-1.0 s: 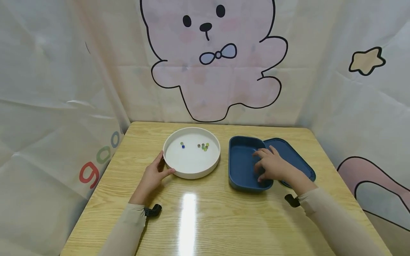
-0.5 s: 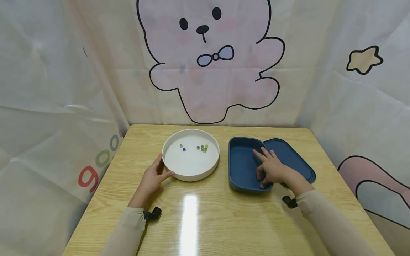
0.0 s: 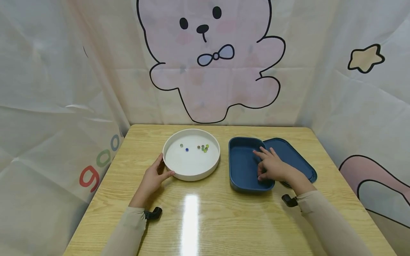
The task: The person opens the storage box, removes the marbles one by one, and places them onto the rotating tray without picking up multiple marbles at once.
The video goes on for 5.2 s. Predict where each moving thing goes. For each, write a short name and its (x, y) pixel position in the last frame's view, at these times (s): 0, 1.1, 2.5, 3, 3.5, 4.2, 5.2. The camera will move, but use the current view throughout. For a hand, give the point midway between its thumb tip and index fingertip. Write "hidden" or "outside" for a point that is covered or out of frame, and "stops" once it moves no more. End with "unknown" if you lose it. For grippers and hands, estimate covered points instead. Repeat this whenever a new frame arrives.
amber glass marble: hidden hidden (190, 142) (185, 159) stops
right hand: (264, 180) (246, 145) (202, 136) (199, 136) (218, 131) (235, 142) (236, 149)

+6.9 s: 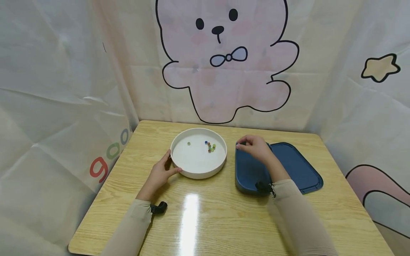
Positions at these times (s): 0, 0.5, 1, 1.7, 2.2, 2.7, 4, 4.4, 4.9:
blue glass marble: (237, 146) (219, 151) (200, 148) (201, 144) stops
right hand: (240, 145) (225, 152) (206, 149) (200, 143) (206, 143) (212, 143) (231, 155) (237, 157) (249, 163)

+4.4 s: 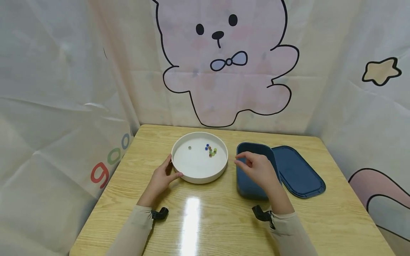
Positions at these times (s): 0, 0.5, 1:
right hand: (238, 162) (250, 168) (269, 170)

